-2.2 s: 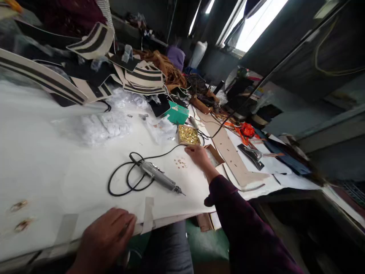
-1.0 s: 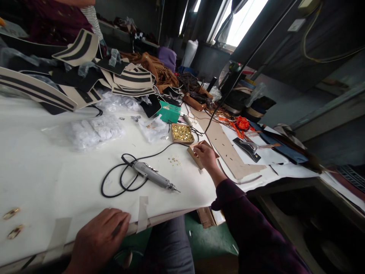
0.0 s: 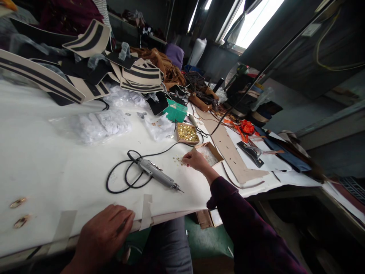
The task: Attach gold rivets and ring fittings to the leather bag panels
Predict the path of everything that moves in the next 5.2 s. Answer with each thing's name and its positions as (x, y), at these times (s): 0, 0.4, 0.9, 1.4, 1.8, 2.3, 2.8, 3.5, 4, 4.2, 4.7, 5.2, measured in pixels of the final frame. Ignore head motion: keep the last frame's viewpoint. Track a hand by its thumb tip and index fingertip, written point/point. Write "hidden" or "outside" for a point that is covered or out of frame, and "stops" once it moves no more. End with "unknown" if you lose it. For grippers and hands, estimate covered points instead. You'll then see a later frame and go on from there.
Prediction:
right hand: (184, 161)/(183, 162) (183, 161)/(183, 162) (183, 162)/(183, 162) (182, 161)/(183, 160) (182, 160)/(184, 160) (183, 158)/(180, 157) (181, 157)/(179, 160) (180, 159)/(180, 159) (184, 154)/(182, 151) (182, 157)/(180, 154) (180, 159)/(178, 155) (179, 159)/(178, 157)

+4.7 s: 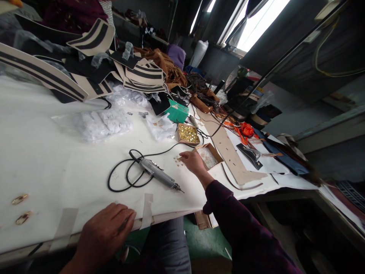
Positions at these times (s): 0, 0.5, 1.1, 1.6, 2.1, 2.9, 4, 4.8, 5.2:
right hand: (181, 159)/(179, 155) (180, 159)/(179, 157) (197, 151)/(195, 149) (204, 160)/(201, 159) (199, 162)/(194, 163) (186, 167)/(182, 168) (185, 168)/(181, 168) (180, 167)/(177, 166) (180, 169)/(177, 170)

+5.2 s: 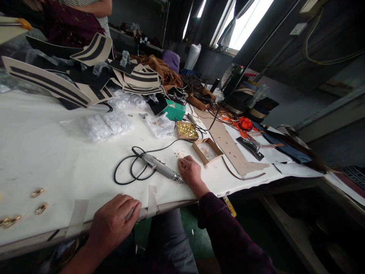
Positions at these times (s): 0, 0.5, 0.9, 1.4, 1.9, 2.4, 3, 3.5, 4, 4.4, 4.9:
right hand: (180, 162)/(178, 163) (184, 160)/(181, 158) (205, 151)/(206, 148) (205, 151)/(203, 153) (208, 147)/(205, 148) (182, 155)/(181, 159) (178, 157)/(178, 161) (183, 151)/(181, 150) (182, 152)/(180, 153) (181, 154)/(180, 155) (180, 155)/(179, 158)

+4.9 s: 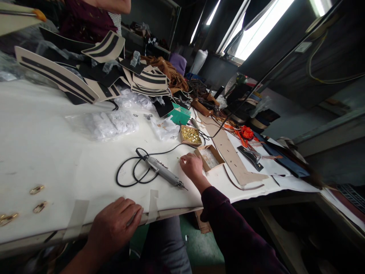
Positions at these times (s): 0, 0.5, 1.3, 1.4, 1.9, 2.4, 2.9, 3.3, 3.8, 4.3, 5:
right hand: (183, 160)/(182, 162) (195, 155)/(191, 154) (183, 156)/(182, 157) (184, 156)/(182, 157) (183, 158)/(182, 159) (206, 153)/(205, 152) (206, 158)/(203, 159) (208, 156)/(207, 157) (193, 151)/(190, 150) (182, 155)/(180, 154) (180, 156)/(178, 158)

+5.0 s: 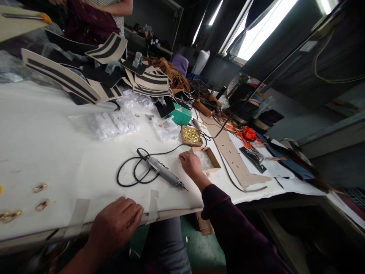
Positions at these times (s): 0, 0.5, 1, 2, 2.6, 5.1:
shallow open cardboard box: (207, 161) (207, 161) (207, 161) (205, 159) (215, 160) (215, 160)
left hand: (140, 207)/(140, 212) (140, 208)/(140, 212) (140, 208)/(140, 213) (141, 209)/(140, 211) (136, 216)/(135, 223) unknown
right hand: (181, 157)/(179, 158) (181, 158)/(179, 160) (182, 160)/(181, 163) (199, 165)/(199, 162) (170, 185)/(169, 179) (85, 97)/(84, 92)

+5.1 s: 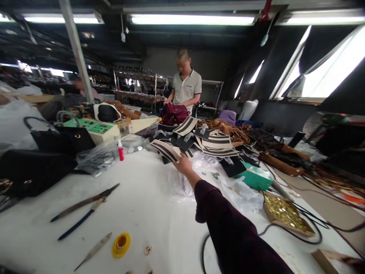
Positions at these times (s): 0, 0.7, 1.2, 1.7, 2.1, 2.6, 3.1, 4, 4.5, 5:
beige and black striped leather panel: (167, 150) outside hidden hidden hidden hidden hidden hidden hidden hidden
gold ring fitting: (150, 272) (150, 272) (150, 272) outside outside outside outside outside outside hidden
right hand: (174, 163)/(174, 158) outside unknown

